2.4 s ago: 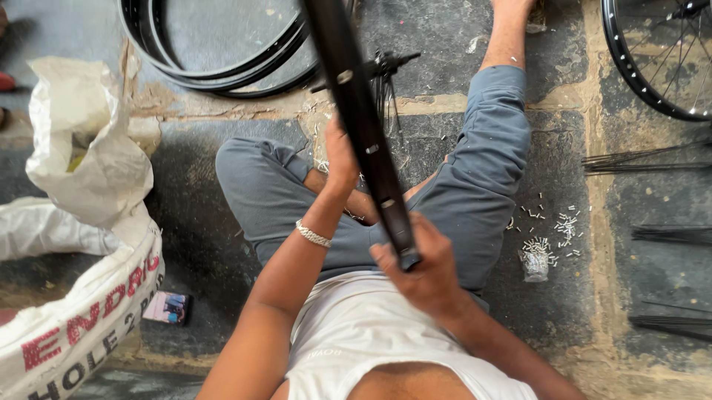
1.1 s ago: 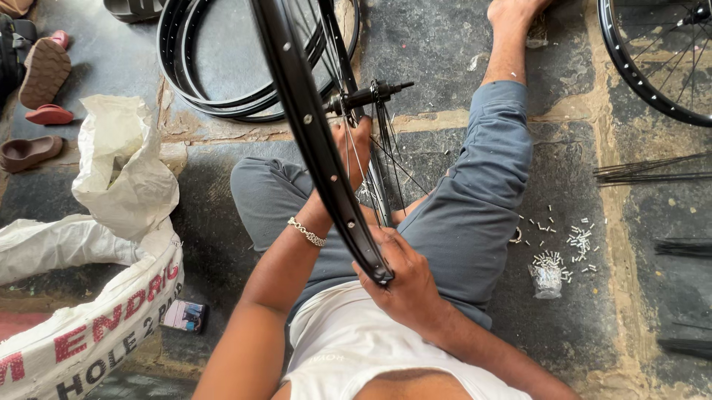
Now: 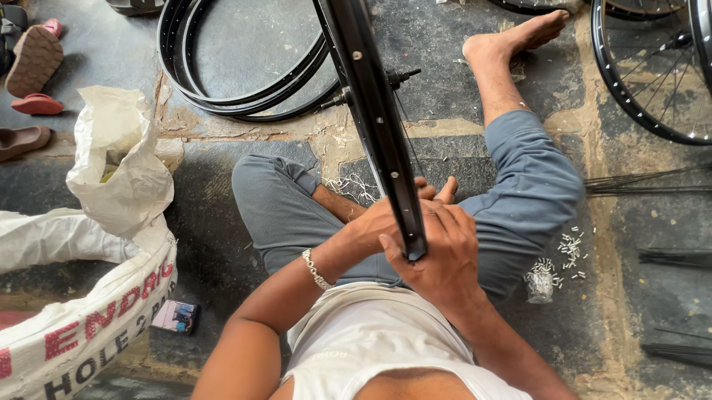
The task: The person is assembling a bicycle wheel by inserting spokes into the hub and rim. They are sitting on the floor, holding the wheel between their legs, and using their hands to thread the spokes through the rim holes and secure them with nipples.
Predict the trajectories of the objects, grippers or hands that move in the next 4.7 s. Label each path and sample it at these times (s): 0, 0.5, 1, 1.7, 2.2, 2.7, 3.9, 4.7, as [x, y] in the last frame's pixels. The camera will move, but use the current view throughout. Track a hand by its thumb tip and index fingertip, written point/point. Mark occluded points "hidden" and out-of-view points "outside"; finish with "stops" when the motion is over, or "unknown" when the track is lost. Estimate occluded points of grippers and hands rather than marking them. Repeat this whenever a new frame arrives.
black spoked bicycle wheel: [367, 89] [354, 97] [355, 86] [412, 108] [383, 108] [374, 101] [358, 106] [353, 107]
small silver spoke nipple: hidden hidden hidden hidden hidden hidden [494, 210] [425, 234]
left hand: [436, 228]/[453, 189] [391, 189]/[403, 168] [421, 233]/[418, 211] [373, 243]/[371, 209] [363, 223]/[368, 217] [379, 220]/[383, 212] [409, 241]/[398, 229] [406, 237]/[400, 224]
right hand: [384, 239]/[413, 211] [394, 240]/[427, 208] [398, 255]/[421, 212] [541, 232]/[537, 226] [546, 235]/[550, 226] [499, 232]/[500, 225] [498, 211]/[493, 203] [429, 240]/[435, 234]

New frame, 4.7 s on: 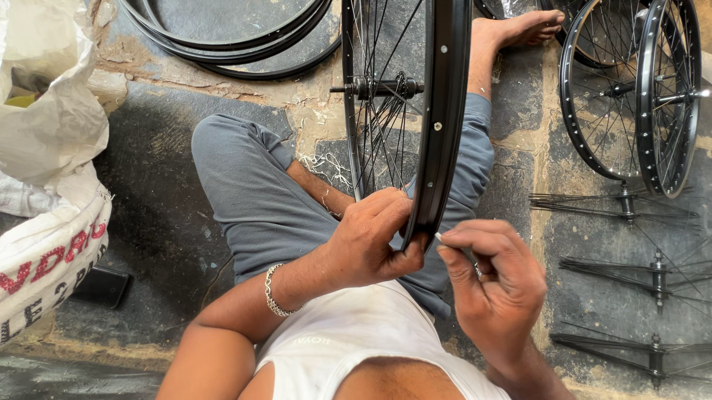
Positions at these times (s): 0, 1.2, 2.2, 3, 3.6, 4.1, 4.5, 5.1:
black spoked bicycle wheel: [389, 89] [430, 86] [433, 101] [420, 110] [417, 107] [417, 107] [427, 106] [450, 104]
left hand: [419, 237]/[419, 223] [436, 238]/[426, 214] [423, 228]/[439, 224] [445, 243]/[445, 230] [440, 244]/[450, 225] [438, 247]/[453, 231] [439, 245]/[450, 229] [432, 238]/[437, 225]
right hand: [442, 243]/[450, 238] [432, 241]/[443, 224] [450, 250]/[460, 229] [450, 256]/[461, 240] [452, 248]/[461, 239] [454, 258]/[458, 242] [451, 266]/[459, 241] [453, 271]/[465, 244]

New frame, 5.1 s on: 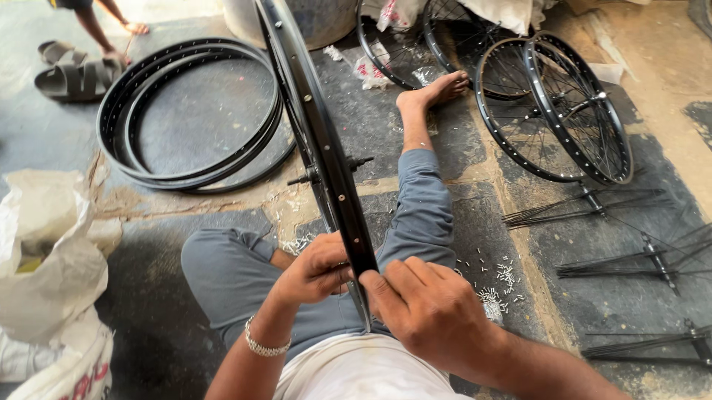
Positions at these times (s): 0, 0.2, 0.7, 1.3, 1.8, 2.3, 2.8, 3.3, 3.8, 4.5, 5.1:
black spoked bicycle wheel: [330, 171] [336, 173] [343, 169] [341, 166] [347, 168] [349, 170] [348, 167] [347, 161] [345, 171] [332, 166] [332, 168]
small silver spoke nipple: hidden hidden hidden hidden hidden [410, 301] hidden hidden hidden [412, 261] [389, 262]
left hand: [360, 276]/[365, 265] [362, 276]/[365, 261] [360, 273]/[362, 263] [352, 276]/[353, 270] [350, 274]/[345, 273] [352, 275]/[353, 276] [360, 277]/[358, 274] [363, 247]/[361, 231] [393, 269]/[395, 256] [374, 255]/[384, 251] [376, 255]/[384, 252]
right hand: [372, 296]/[371, 270] [383, 294]/[379, 272] [375, 286]/[380, 267] [427, 330]/[417, 327] [419, 347]/[407, 342] [414, 302]/[406, 303] [412, 282]/[409, 281] [409, 264]/[400, 259] [420, 234]/[419, 229] [412, 264]/[420, 260] [388, 269]/[397, 258]

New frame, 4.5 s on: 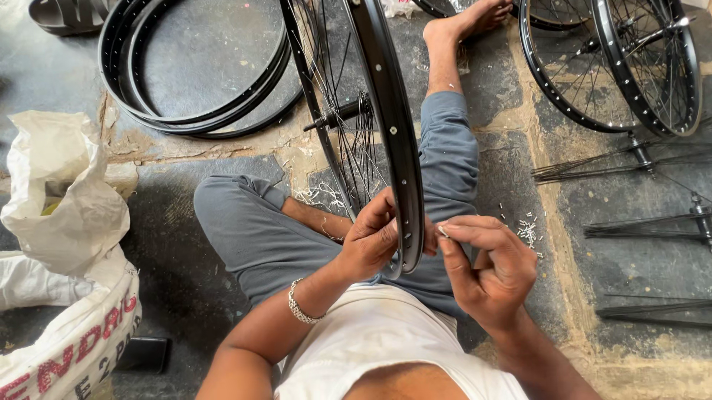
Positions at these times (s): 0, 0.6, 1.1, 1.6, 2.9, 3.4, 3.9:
black spoked bicycle wheel: [349, 111] [350, 113] [350, 111] [356, 113] [360, 127] [344, 127] [340, 130]
small silver spoke nipple: [443, 231] [415, 232] hidden hidden hidden hidden hidden
left hand: [397, 221]/[410, 216] [399, 221]/[410, 218] [400, 218]/[410, 212] [398, 218]/[406, 207] [412, 217]/[432, 210] [410, 216]/[430, 205] [411, 226]/[427, 219]
right hand: [443, 235]/[453, 231] [413, 240]/[426, 229] [411, 234]/[421, 223] [417, 231]/[416, 217] [431, 253]/[431, 235] [428, 246]/[426, 232] [432, 244]/[434, 234]

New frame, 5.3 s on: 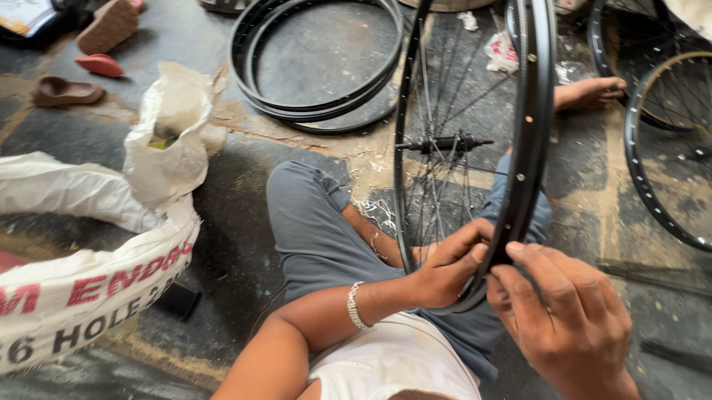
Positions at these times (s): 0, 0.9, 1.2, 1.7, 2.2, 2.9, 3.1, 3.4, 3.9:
black spoked bicycle wheel: [447, 144] [435, 135] [432, 135] [422, 134] [414, 133] [408, 135] stops
left hand: [484, 250]/[505, 248] [468, 245]/[482, 246] [468, 239]/[491, 239] [473, 241]/[487, 244] [467, 242]/[485, 249] [473, 237]/[481, 256] [468, 242]/[487, 243] [475, 236]/[483, 256] [464, 236]/[479, 249]
right hand: [495, 271]/[505, 265] [477, 260]/[481, 256] [474, 261]/[481, 253] [477, 254]/[484, 252] [471, 258]/[493, 255] [475, 259]/[498, 256] [476, 260]/[497, 260] [469, 260]/[497, 255] [462, 270]/[490, 256]

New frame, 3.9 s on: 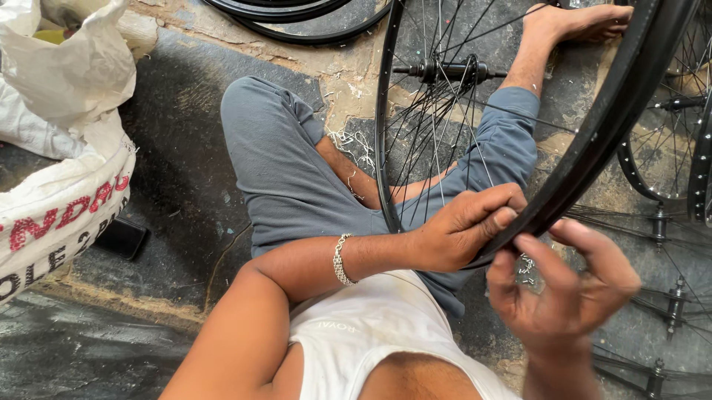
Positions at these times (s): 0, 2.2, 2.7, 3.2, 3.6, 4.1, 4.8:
black spoked bicycle wheel: [454, 72] hidden [555, 70] [504, 55] [489, 62] [486, 60] [474, 59]
right hand: [501, 254]/[538, 242] [465, 175]/[493, 134] [540, 201]/[676, 176] [552, 217]/[670, 181] [551, 221]/[661, 183] [550, 222]/[664, 186] [549, 222]/[655, 179]

